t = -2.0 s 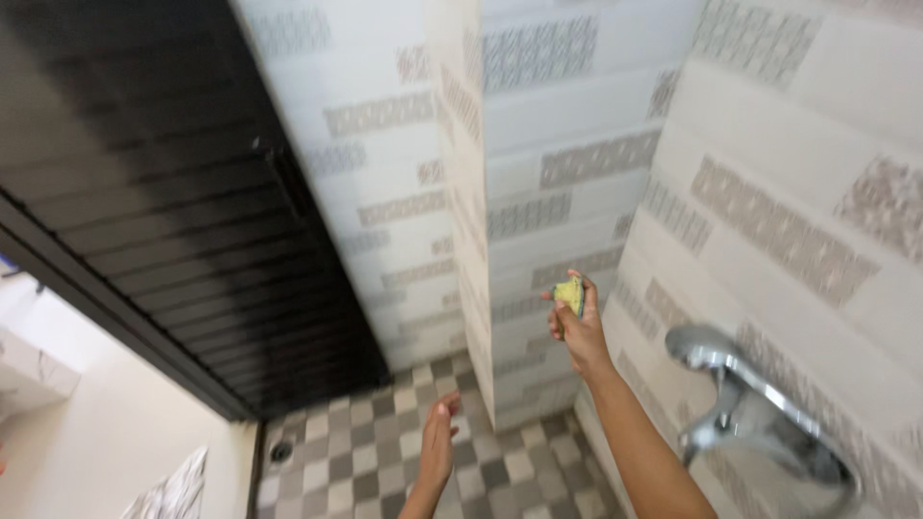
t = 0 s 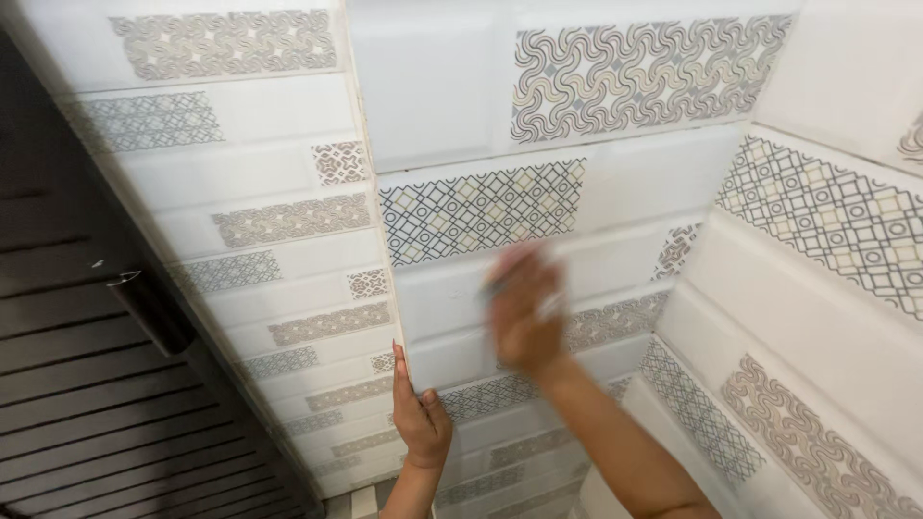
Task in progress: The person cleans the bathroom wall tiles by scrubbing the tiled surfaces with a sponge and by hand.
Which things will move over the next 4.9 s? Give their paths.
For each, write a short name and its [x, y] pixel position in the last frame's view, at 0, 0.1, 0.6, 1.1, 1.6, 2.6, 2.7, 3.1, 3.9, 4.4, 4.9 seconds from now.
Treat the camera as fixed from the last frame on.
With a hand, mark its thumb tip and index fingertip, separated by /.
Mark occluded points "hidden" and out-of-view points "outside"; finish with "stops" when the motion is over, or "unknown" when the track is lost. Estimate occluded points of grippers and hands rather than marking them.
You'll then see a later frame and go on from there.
yellow and green sponge: [495, 288] [456, 337] [454, 340] [505, 304] [505, 282] [520, 313] [521, 316] [487, 193] hidden hidden hidden
left hand: [425, 387]/[398, 358] [429, 386]/[401, 357] [438, 386]/[410, 358] [441, 388]/[410, 364] [556, 318]/[540, 265] [493, 269]/[514, 235] [517, 323]/[549, 298] [492, 231]/[519, 194] [490, 347]/[527, 334] [500, 365]/[533, 345] [492, 316]/[523, 298]
right hand: [526, 301]/[549, 257] [486, 325]/[480, 293] [476, 328]/[463, 296] [501, 314]/[525, 270] [581, 324]/[560, 279] [577, 328]/[595, 285] stops

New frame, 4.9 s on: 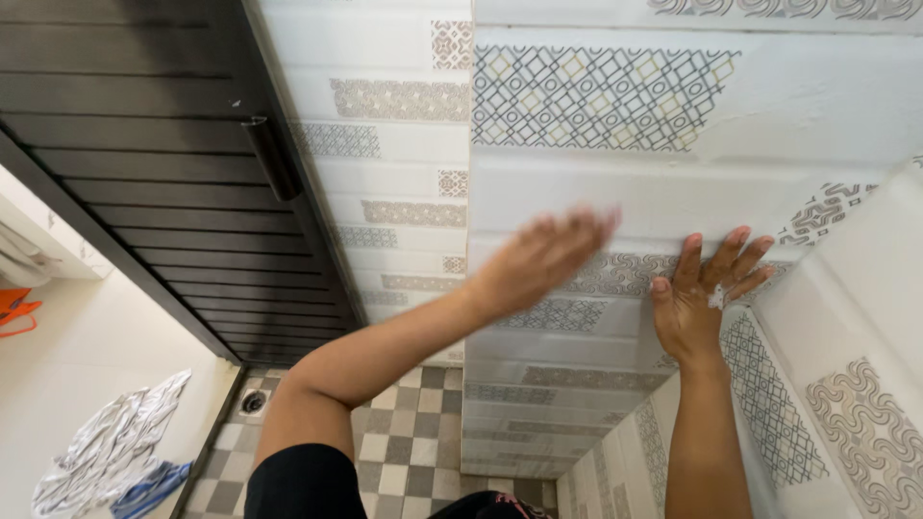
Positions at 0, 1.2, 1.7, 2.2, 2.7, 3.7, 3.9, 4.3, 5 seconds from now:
yellow and green sponge: hidden hidden hidden hidden hidden [866, 40] [800, 81] [691, 150] [547, 240]
left hand: [561, 240]/[601, 228] [575, 243]/[623, 230] [592, 199]/[632, 167] [574, 151]/[604, 104] [618, 112]/[670, 53] [809, 92]/[865, 24] [896, 148]/outside [644, 237]/[691, 220] [539, 238]/[549, 210]
right hand: [655, 279]/[692, 239] [657, 277]/[692, 234] [664, 282]/[695, 239] [662, 284]/[691, 241] [672, 284]/[698, 238] outside/[914, 283] outside/[909, 282] [893, 303]/[847, 260] [635, 279]/[678, 246]

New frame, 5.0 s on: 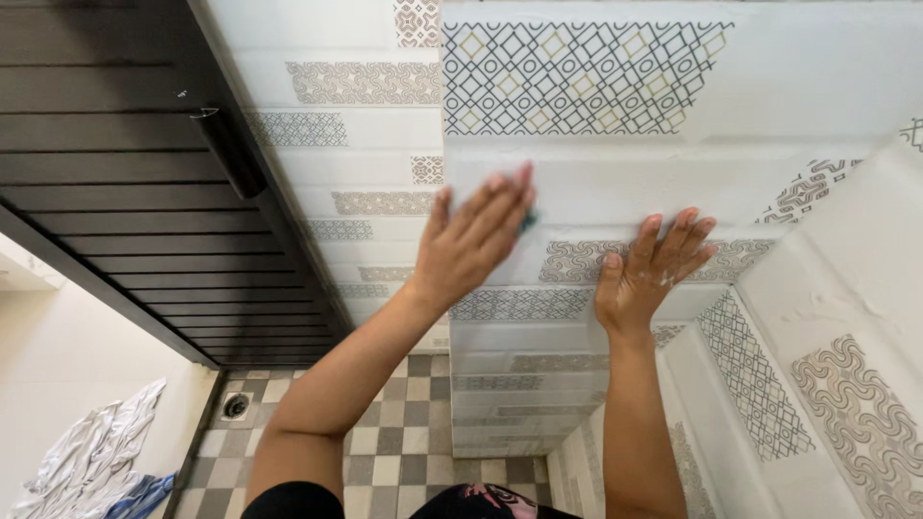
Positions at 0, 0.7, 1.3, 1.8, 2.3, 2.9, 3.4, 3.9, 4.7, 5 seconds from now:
yellow and green sponge: [526, 219] [508, 300] [497, 351] [588, 383] [508, 272] [604, 286] [596, 292] [645, 307] [450, 330] [550, 272]
left hand: [518, 218]/[527, 187] [526, 320]/[551, 309] [474, 359]/[469, 318] [448, 348]/[449, 329] [445, 317]/[426, 279] [474, 309]/[448, 270] [472, 307]/[453, 273] [467, 305]/[451, 275] [441, 314]/[444, 282] [433, 314]/[444, 284]
right hand: [615, 254]/[656, 218] [606, 274]/[651, 244] [514, 343]/[519, 325] [578, 372]/[607, 367] [513, 272]/[540, 243] [610, 287]/[639, 268] [590, 290]/[618, 274] [628, 310]/[670, 306] [461, 327]/[463, 314] [525, 292]/[557, 275]

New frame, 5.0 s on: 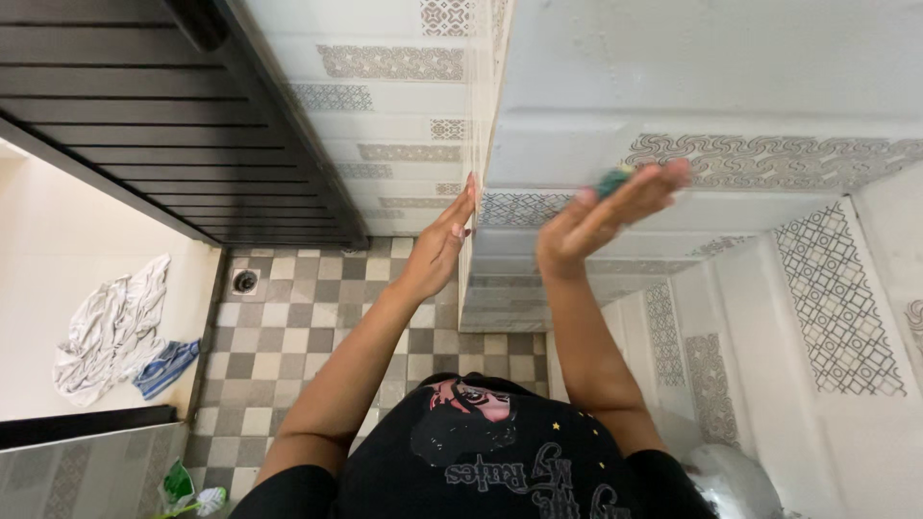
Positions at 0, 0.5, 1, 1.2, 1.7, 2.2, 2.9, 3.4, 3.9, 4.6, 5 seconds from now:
yellow and green sponge: [616, 180] [743, 204] [726, 228] [583, 240] [568, 217] [567, 261] [585, 133] hidden hidden hidden hidden
left hand: [461, 222]/[474, 185] [471, 228]/[479, 194] [489, 234]/[477, 204] [493, 235]/[477, 199] [475, 245]/[466, 209] [571, 281]/[570, 242] [661, 154]/[693, 132] outside [576, 233]/[638, 233] [537, 277]/[565, 265] [607, 215]/[666, 210]
right hand: [577, 202]/[628, 185] [701, 212]/[762, 209] [692, 235]/[749, 235] [589, 236]/[640, 231] [567, 221]/[594, 203] [583, 269]/[580, 245] [657, 253]/[672, 231] [686, 258]/[691, 242] [704, 270]/[708, 259] [743, 277]/[745, 267] [706, 285]/[705, 275]

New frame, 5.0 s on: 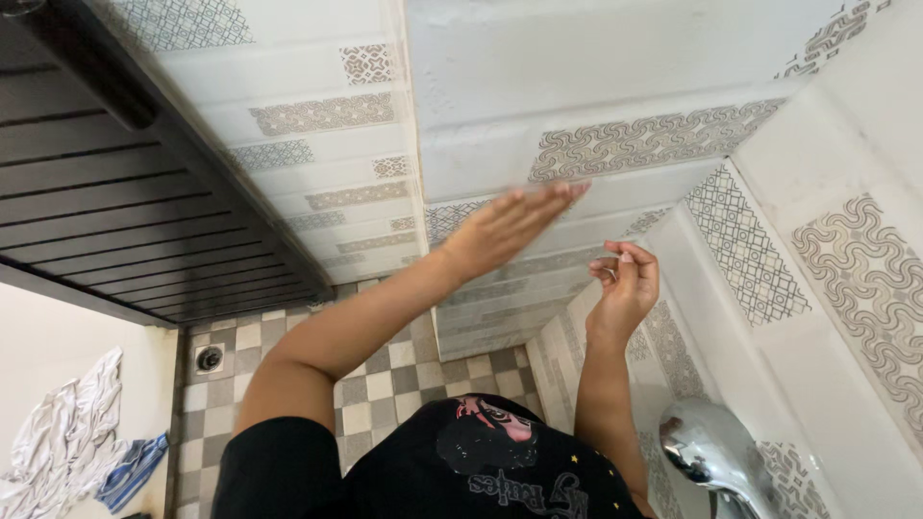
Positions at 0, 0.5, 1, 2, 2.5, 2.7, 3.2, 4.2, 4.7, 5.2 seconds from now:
left hand: [528, 210]/[573, 194] [486, 299]/[510, 283] [524, 267]/[549, 245] [581, 275]/[603, 259] [504, 259]/[533, 255] [493, 240]/[514, 230] [484, 254]/[508, 256] [505, 300]/[536, 297] [496, 268]/[520, 275] [500, 306]/[509, 301]
right hand: [628, 257]/[625, 248] [588, 308]/[586, 302] [559, 364]/[553, 359] [560, 318]/[556, 312] [554, 329]/[550, 323] [557, 333]/[554, 327] [558, 333]/[555, 327] [547, 326]/[543, 322] [531, 327]/[527, 322] [518, 322]/[515, 318]

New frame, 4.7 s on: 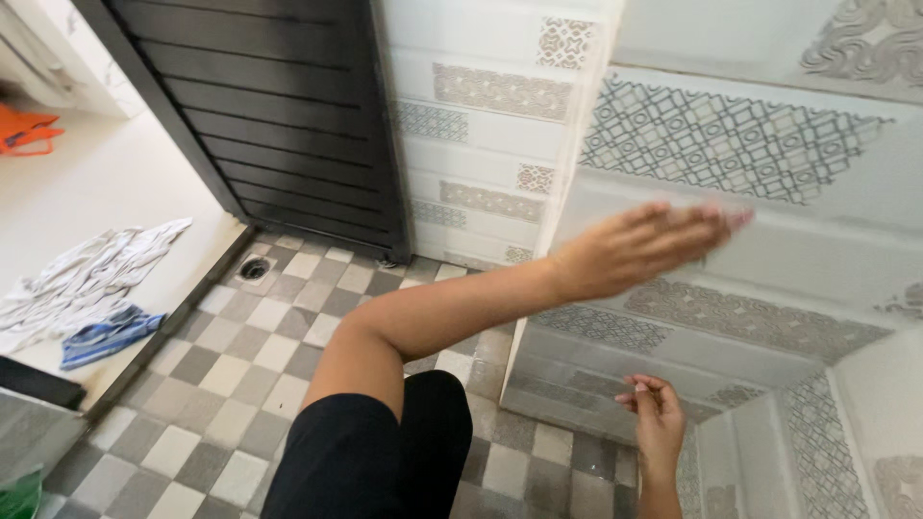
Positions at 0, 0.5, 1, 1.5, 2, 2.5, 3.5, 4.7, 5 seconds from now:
yellow and green sponge: hidden hidden [609, 370] [858, 267] [804, 163] outside [838, 303] [635, 305] [876, 282]
left hand: [663, 229]/[716, 233] [613, 329]/[630, 327] [594, 378]/[609, 345] [557, 327]/[554, 306] [582, 322]/[568, 285] [579, 326]/[561, 292] [567, 321]/[565, 279] [563, 306]/[573, 269] [567, 306]/[575, 267]
right hand: [642, 386]/[637, 378] [621, 374]/[619, 367] [630, 365]/[638, 354] [922, 268]/[896, 265] [756, 193]/[822, 160] [899, 252]/outside [781, 302]/[869, 305] [650, 316]/[685, 295] [824, 285]/[917, 279]

